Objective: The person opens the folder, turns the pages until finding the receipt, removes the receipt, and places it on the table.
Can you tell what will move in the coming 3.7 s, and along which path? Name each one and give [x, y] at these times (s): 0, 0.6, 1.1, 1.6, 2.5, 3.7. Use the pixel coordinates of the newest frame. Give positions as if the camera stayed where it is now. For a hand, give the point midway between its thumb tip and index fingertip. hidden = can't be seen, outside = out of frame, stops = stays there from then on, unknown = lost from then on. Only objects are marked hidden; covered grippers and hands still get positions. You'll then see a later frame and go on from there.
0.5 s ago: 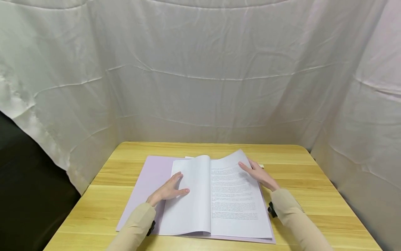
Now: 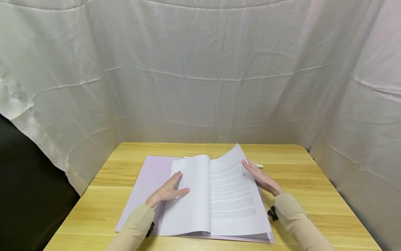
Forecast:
white printed page: [234, 192] [232, 191] [229, 190] [222, 189] [212, 187] [204, 188]
left hand: [186, 181] [187, 180] [191, 177] [196, 175] [202, 170] [196, 174]
right hand: [243, 159] [241, 163] [237, 164] [233, 159] [225, 162] [226, 165]

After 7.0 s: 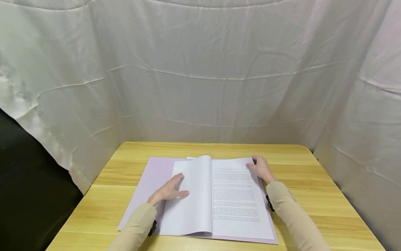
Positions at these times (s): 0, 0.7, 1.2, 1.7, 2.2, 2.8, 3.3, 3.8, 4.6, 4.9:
white printed page: [237, 196] [238, 195] [238, 195] [237, 194] [237, 193] [235, 193] [232, 192] [229, 190] [224, 189] [221, 189]
right hand: [249, 162] [249, 163] [249, 167] [246, 168] [246, 167] [249, 165] [245, 164] [239, 165] [230, 166] [229, 167]

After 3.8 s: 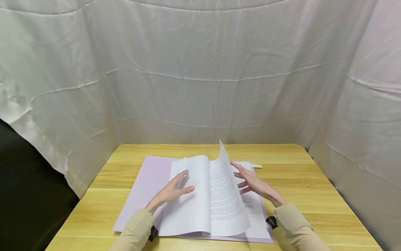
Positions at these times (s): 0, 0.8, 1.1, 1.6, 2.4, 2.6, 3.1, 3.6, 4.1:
white printed page: [225, 190] [220, 189] [218, 189] [214, 191] [207, 191] [200, 193] [190, 194] stops
left hand: [192, 179] [200, 174] [203, 173] [202, 173] [192, 174] [186, 174] [177, 180] [177, 184] [187, 184]
right hand: [235, 165] [226, 166] [225, 168] [222, 170] [225, 171] [229, 172] [238, 173] [240, 170] [240, 166]

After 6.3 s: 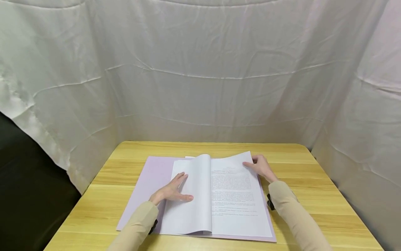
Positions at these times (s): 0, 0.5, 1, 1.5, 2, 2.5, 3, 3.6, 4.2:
white printed page: [236, 194] [236, 193] [236, 193] [231, 192] [228, 191] [224, 193] [218, 189] [212, 191] hidden
left hand: [190, 186] [190, 184] [192, 183] [193, 181] [196, 180] [201, 177] stops
right hand: [245, 163] [245, 162] [248, 160] [247, 160] [239, 162] [230, 166] [224, 172] [221, 177] unknown

